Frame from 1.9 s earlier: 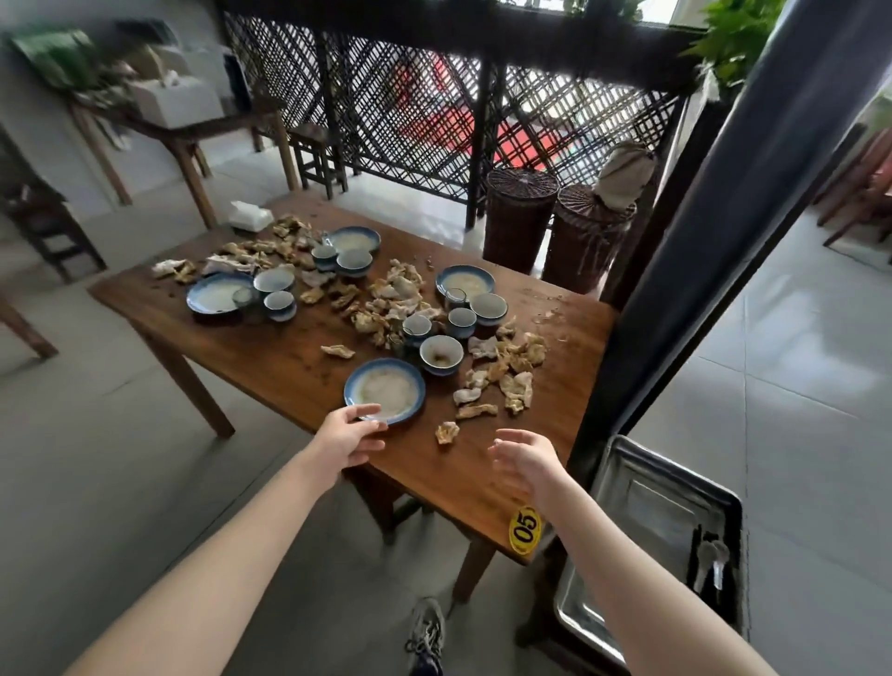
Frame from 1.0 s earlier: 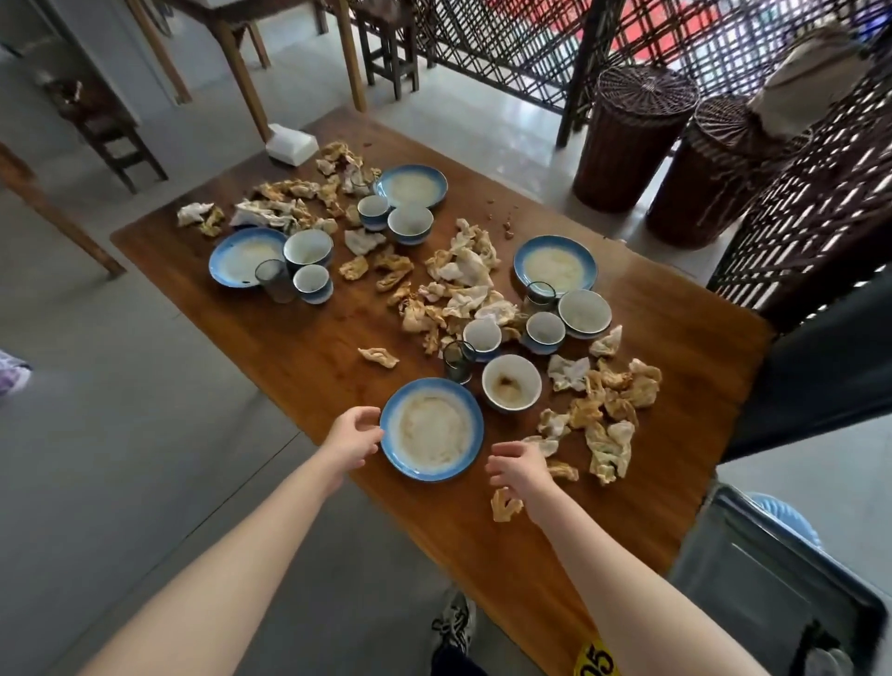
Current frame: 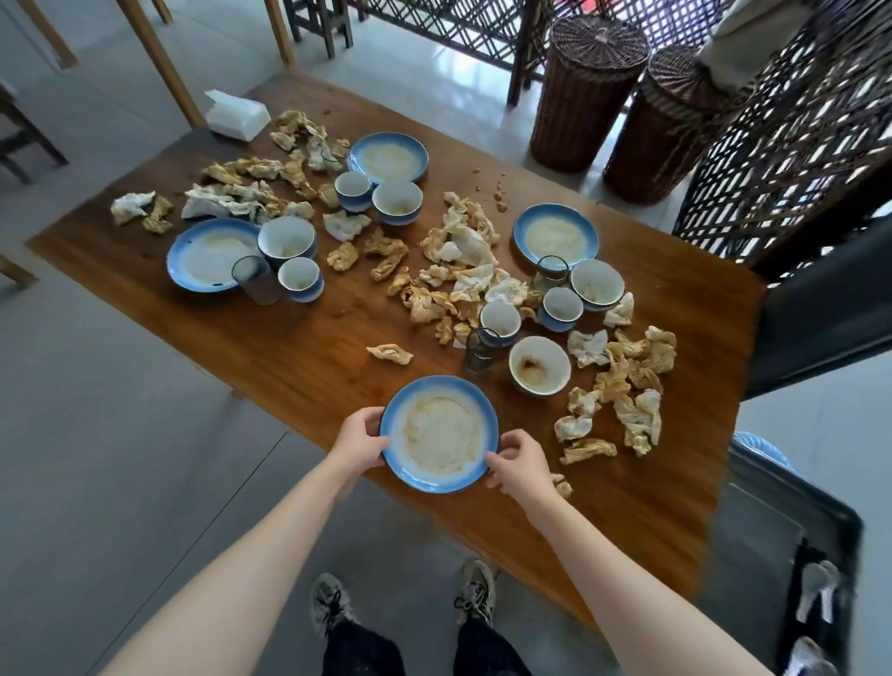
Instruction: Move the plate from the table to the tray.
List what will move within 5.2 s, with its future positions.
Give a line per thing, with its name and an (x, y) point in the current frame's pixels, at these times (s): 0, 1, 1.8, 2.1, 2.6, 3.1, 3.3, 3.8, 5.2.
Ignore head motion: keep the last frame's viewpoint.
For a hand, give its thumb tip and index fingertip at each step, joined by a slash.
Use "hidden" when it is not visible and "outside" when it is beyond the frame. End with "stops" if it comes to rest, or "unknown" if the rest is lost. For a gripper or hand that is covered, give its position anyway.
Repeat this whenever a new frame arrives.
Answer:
blue-rimmed plate: (439, 433) (168, 339) (179, 262) (194, 252) (212, 255) (215, 260) (198, 251) (195, 253) outside
left hand: (387, 442)/(383, 410) (110, 358)/(117, 329) (135, 249)/(155, 228) (157, 238)/(180, 220) (186, 236)/(210, 220) (190, 236)/(209, 229) (174, 231)/(193, 220) (166, 230)/(192, 212) (646, 610)/(682, 614)
right hand: (483, 450)/(494, 439) (220, 349)/(231, 339) (198, 296)/(216, 296) (194, 283)/(225, 290) (203, 281)/(238, 290) (219, 284)/(244, 292) (202, 275)/(221, 274) (198, 281)/(227, 282) outside

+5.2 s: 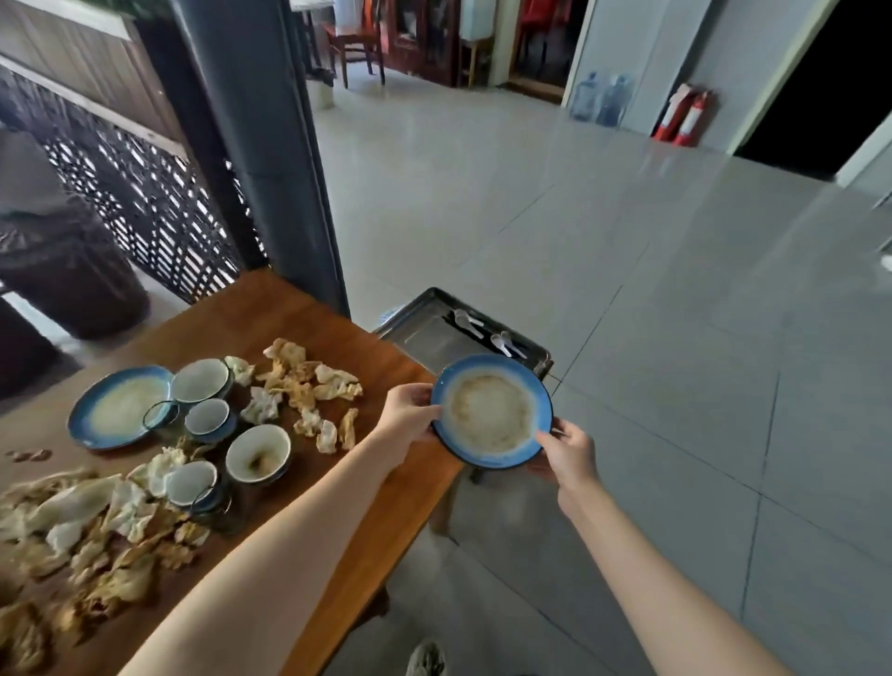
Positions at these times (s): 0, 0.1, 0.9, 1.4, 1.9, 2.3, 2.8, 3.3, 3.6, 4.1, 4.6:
blue-rimmed plate: (492, 411) (509, 407) (594, 316) (542, 315) (491, 318) (476, 336) (458, 349) stops
left hand: (442, 413)/(446, 394) (460, 402)/(466, 385) (569, 321)/(577, 304) (523, 320)/(517, 309) (474, 324)/(458, 322) (461, 343)/(446, 345) (454, 358)/(439, 360) (458, 368)/(445, 365) (459, 359)/(440, 359) (450, 320)/(436, 312) (411, 342)/(396, 328)
right hand: (535, 439)/(534, 425) (550, 431)/(548, 419) (632, 321)/(628, 313) (578, 309)/(572, 305) (521, 307)/(519, 301) (500, 323)/(497, 318) (479, 336)/(474, 331) (482, 344)/(471, 339) (482, 336)/(475, 331) (480, 289)/(466, 284) (442, 292)/(428, 291)

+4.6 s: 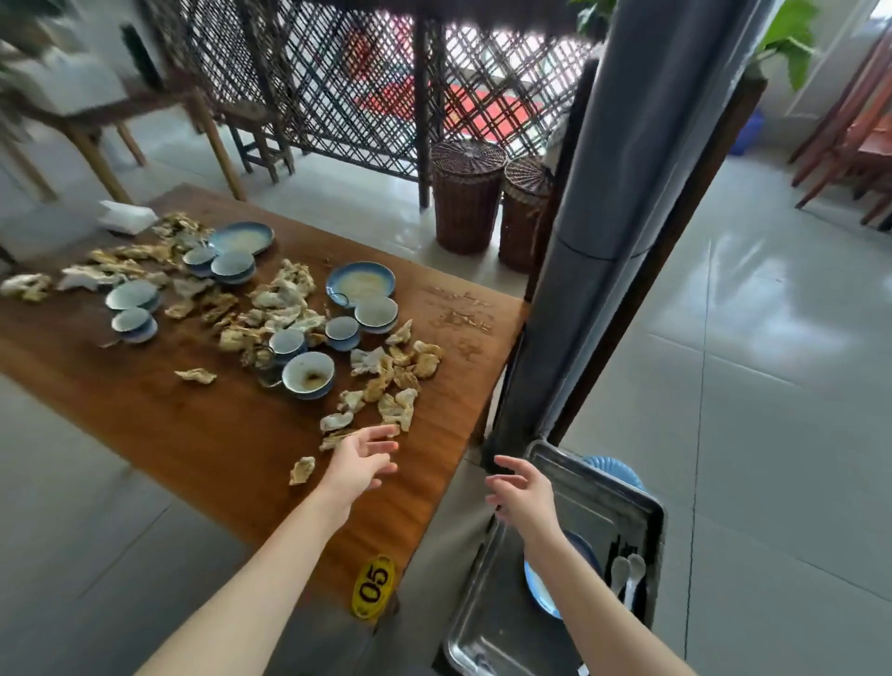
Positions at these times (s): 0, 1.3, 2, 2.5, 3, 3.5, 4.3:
blue-rimmed plate: (361, 284) (361, 284) (359, 285) (358, 281) (273, 222) (242, 226) (250, 238)
left hand: (386, 454)/(397, 429) (209, 306)/(223, 295) (318, 284)/(320, 276) (320, 283)/(324, 281) (233, 221)/(241, 219) (203, 216)/(212, 218) (215, 224)/(220, 221)
right hand: (497, 481)/(494, 460) (316, 314)/(322, 304) (378, 281)/(386, 275) (372, 274)/(379, 275) (283, 217)/(288, 217) (249, 221)/(262, 225) (253, 241)/(272, 236)

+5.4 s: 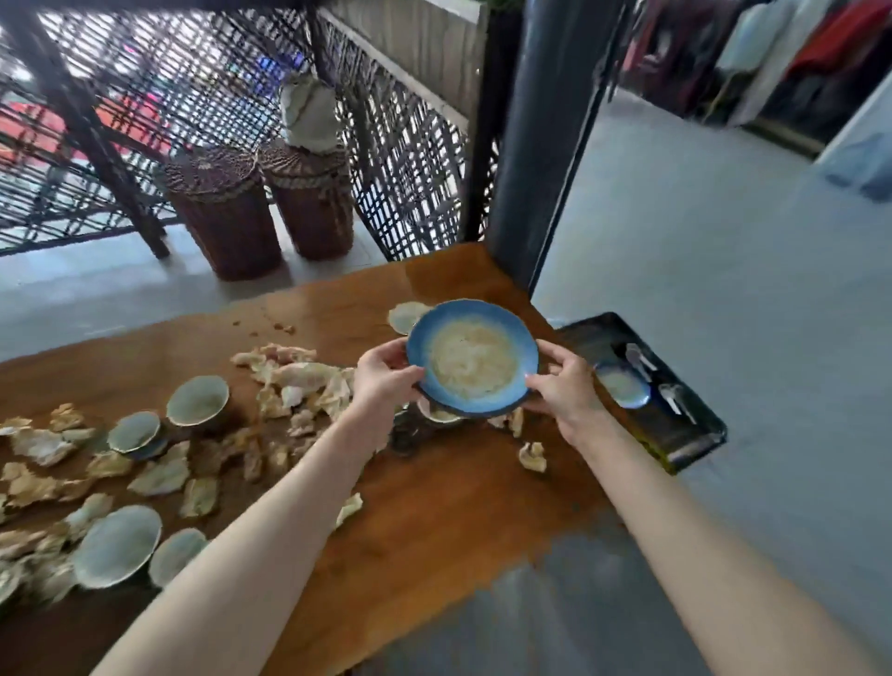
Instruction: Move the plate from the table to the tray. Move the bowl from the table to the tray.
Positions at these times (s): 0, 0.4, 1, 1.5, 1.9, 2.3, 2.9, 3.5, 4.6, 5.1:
blue-rimmed plate: (472, 357) (663, 407) (714, 345) (661, 341) (645, 362) (633, 374) (629, 380) stops
left hand: (423, 376)/(425, 348) (611, 414)/(600, 384) (668, 345)/(665, 320) (632, 341)/(626, 323) (623, 366)/(607, 353) (614, 379)/(598, 368) (621, 386)/(605, 377) (627, 355)/(606, 348) (516, 457)/(489, 433) (484, 452)/(458, 434)
right hand: (517, 377)/(529, 343) (719, 439)/(727, 399) (750, 380)/(764, 359) (692, 368)/(696, 354) (678, 380)/(675, 364) (654, 381)/(658, 375) (646, 387)/(645, 382) (661, 347)/(656, 340) (589, 395)/(573, 374) (541, 400)/(522, 383)

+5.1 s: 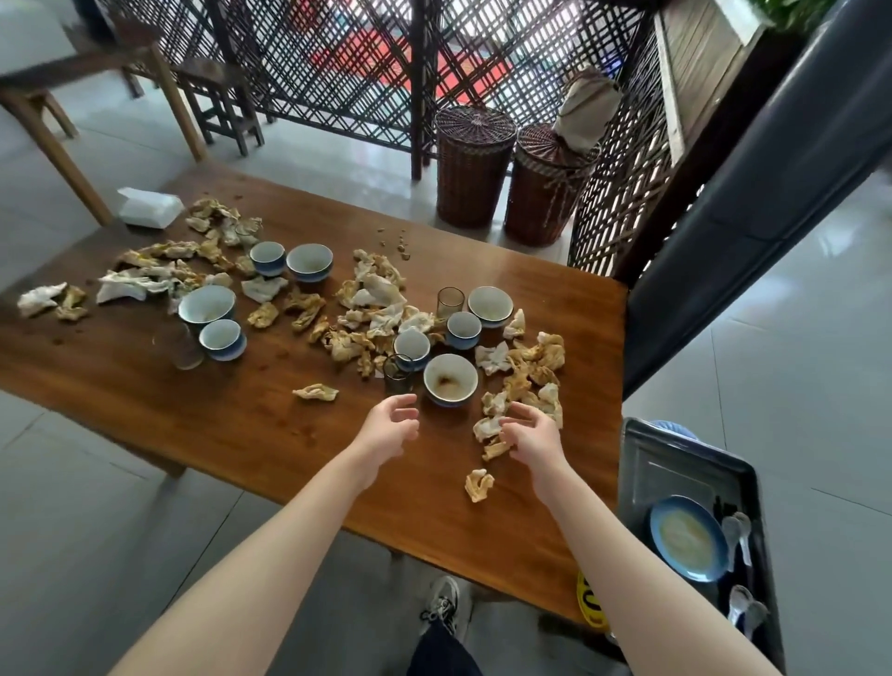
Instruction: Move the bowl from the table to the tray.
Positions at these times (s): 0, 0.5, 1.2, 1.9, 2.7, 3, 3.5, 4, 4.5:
blue and white bowl with dark stain: (450, 379) (450, 381) (508, 314) (491, 299) (509, 277) (548, 277) (634, 351) (717, 444) (678, 457)
blue and white bowl: (489, 307) (489, 307) (489, 307) (495, 304) (502, 301) (537, 304) (616, 377) (701, 469) hidden
left hand: (416, 421)/(415, 395) (433, 401)/(418, 379) (486, 330)/(488, 307) (467, 288)/(475, 288) (498, 261)/(505, 264) (528, 263)/(540, 257) (613, 333)/(618, 323) (696, 430)/(705, 421) (661, 450)/(663, 439)
right hand: (506, 429)/(508, 404) (469, 391)/(480, 374) (520, 322)/(531, 310) (507, 310)/(517, 306) (521, 283)/(526, 281) (564, 284)/(566, 279) (654, 364)/(662, 351) (728, 461)/(735, 446) (685, 465)/(689, 456)

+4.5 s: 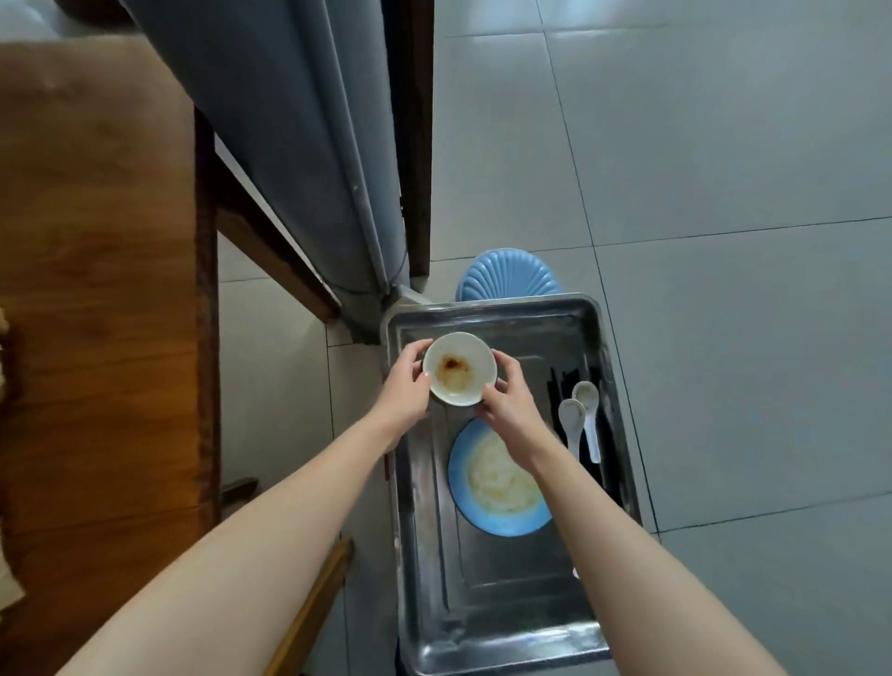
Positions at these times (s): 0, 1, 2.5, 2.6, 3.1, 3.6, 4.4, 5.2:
left hand: (433, 366)/(436, 340) (296, 412)/(307, 351) unknown
right hand: (469, 382)/(480, 354) (433, 424)/(447, 363) unknown

